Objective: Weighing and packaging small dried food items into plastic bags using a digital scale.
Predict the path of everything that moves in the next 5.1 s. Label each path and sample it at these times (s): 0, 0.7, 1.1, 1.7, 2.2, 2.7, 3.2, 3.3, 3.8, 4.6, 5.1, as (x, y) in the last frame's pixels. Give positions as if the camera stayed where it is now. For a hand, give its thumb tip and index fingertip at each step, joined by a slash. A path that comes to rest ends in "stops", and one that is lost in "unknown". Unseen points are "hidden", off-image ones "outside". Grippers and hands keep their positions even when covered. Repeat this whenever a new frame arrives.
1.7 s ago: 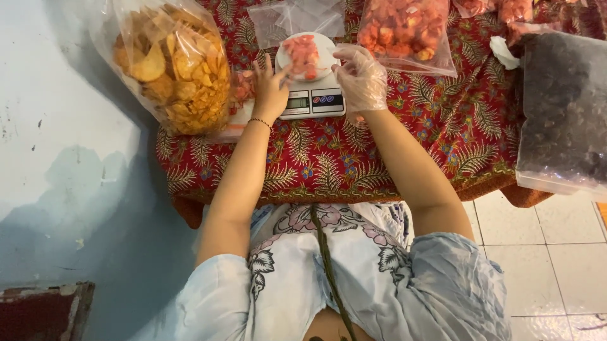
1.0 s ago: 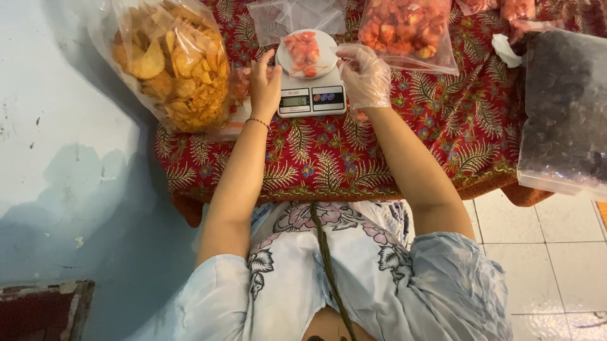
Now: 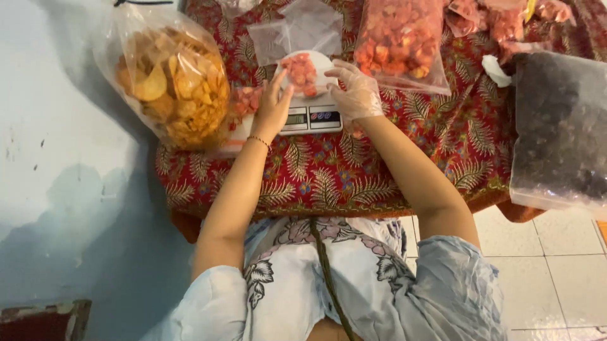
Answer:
small zip bag of red snacks: (301, 74) (297, 94) (302, 87) (306, 86) (306, 59) (306, 59) (306, 59) (306, 59) (310, 62) (299, 59) (301, 60)
left hand: (291, 85)/(288, 69) (305, 84)/(300, 75) (300, 86)/(297, 68) (300, 93)/(291, 73) (272, 207)/(397, 174) (319, 200)/(469, 202) (301, 177)/(342, 71) (314, 182)/(330, 69) (307, 76)/(304, 41) (294, 59)/(292, 52) (309, 77)/(289, 59)
right hand: (330, 86)/(325, 76) (320, 117)/(315, 101) (329, 113)/(322, 99) (336, 102)/(329, 87) (341, 75)/(335, 59) (341, 74)/(336, 59) (341, 73)/(338, 59) (342, 65)/(341, 56) (332, 69)/(332, 70) (320, 62)/(318, 46) (312, 76)/(310, 67)

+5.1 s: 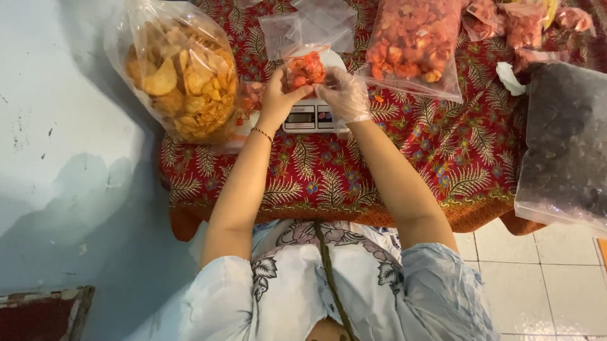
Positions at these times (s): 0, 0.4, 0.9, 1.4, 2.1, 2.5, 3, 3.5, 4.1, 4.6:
small zip bag of red snacks: (305, 69) (307, 82) (307, 84) (309, 73) (311, 61) (311, 61) (306, 65) stops
left hand: (313, 87)/(294, 66) (314, 93)/(303, 77) (312, 86)/(302, 78) (300, 82)/(297, 64) (292, 88)/(294, 70) (296, 90)/(295, 70) (296, 84)/(300, 73) (291, 83)/(292, 67) (292, 85)/(293, 70) (292, 71)/(286, 49)
right hand: (316, 87)/(315, 77) (318, 80)/(319, 71) (320, 74)/(319, 70) (326, 77)/(326, 75) (355, 73)/(346, 56) (350, 73)/(345, 60) (309, 89)/(311, 67) (340, 69)/(350, 34) (348, 64)/(358, 36) (361, 58)/(368, 38)

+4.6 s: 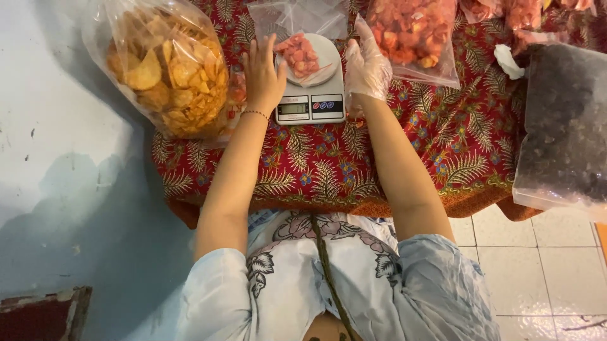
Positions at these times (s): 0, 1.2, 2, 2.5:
right hand: (353, 44)/(360, 22) (400, 73)/(395, 88) (407, 84)/(395, 63) (387, 66)/(379, 65)

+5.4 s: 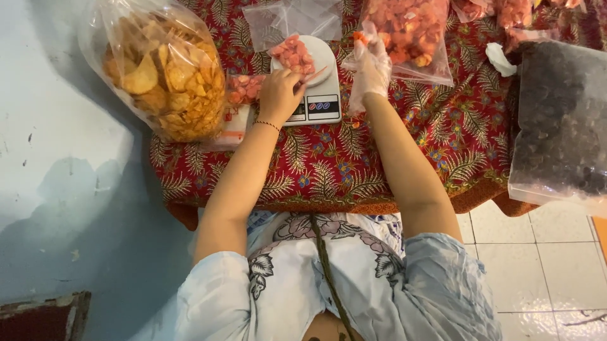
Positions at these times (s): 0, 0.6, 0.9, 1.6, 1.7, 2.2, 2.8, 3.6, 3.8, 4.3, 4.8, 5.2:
red snack piece: (358, 37) (335, 59) (324, 68) (320, 82) (320, 84) hidden hidden hidden hidden hidden hidden hidden
left hand: (306, 85)/(302, 82) (301, 76)/(299, 72) (308, 82)/(300, 79) (308, 79)/(301, 78) (305, 78)/(300, 78) (306, 78)/(306, 75) (305, 79)/(301, 76) (302, 76)/(301, 77) (306, 77)/(305, 78) (306, 81)/(305, 85) (263, 60)/(266, 56) (263, 61)/(264, 55)
right hand: (354, 49)/(357, 44) (320, 74)/(320, 71) (327, 69)/(328, 68) (325, 86)/(328, 86) (325, 87)/(328, 88) (316, 77)/(321, 81) (318, 81)/(312, 71) (322, 70)/(321, 68) (324, 70)/(325, 68) (329, 77)/(331, 75) (368, 80)/(368, 79) (400, 77)/(389, 71)

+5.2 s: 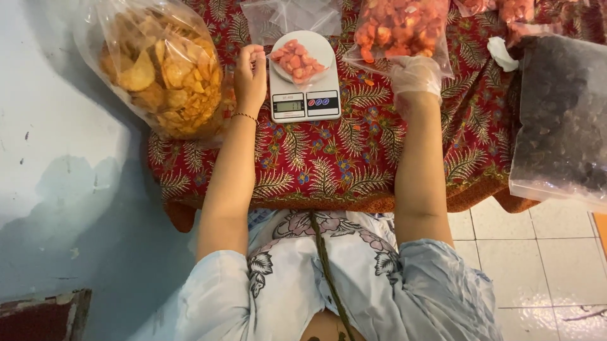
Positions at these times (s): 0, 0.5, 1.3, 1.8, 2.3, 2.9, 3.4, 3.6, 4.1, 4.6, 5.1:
red snack piece: hidden hidden hidden hidden hidden (348, 60) (339, 66) (340, 67) (330, 69) (321, 71) hidden
left hand: (261, 56)/(262, 51) (303, 73)/(299, 44) (284, 59)/(275, 35) (300, 77)/(294, 67) (293, 65)/(282, 39) (289, 67)/(280, 42) (289, 67)/(281, 47) (288, 68)/(281, 47) (288, 68)/(281, 47) (293, 72)/(281, 49) (308, 86)/(303, 55)
right hand: (400, 72)/(389, 66) (382, 72)/(381, 47) (370, 64)/(368, 55) (374, 63)/(372, 55) (373, 60)/(371, 54) (356, 63)/(346, 54) (339, 68)/(334, 59) (343, 70)/(341, 62) (335, 70)/(335, 66) (320, 71)/(321, 70) (313, 79)/(315, 75)

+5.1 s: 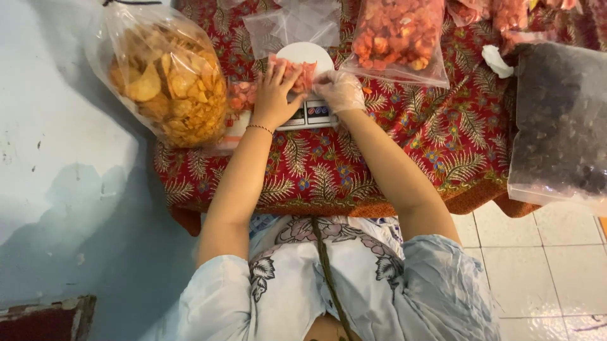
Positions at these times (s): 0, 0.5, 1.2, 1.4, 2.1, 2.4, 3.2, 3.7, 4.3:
small zip bag of red snacks: (294, 75) (293, 72) (298, 66) (300, 60) (289, 70) stops
left hand: (308, 94)/(302, 64) (297, 86)/(302, 68) (293, 74)/(289, 54) (303, 85)/(294, 78) (298, 79)/(288, 77) (296, 80)/(291, 74) stops

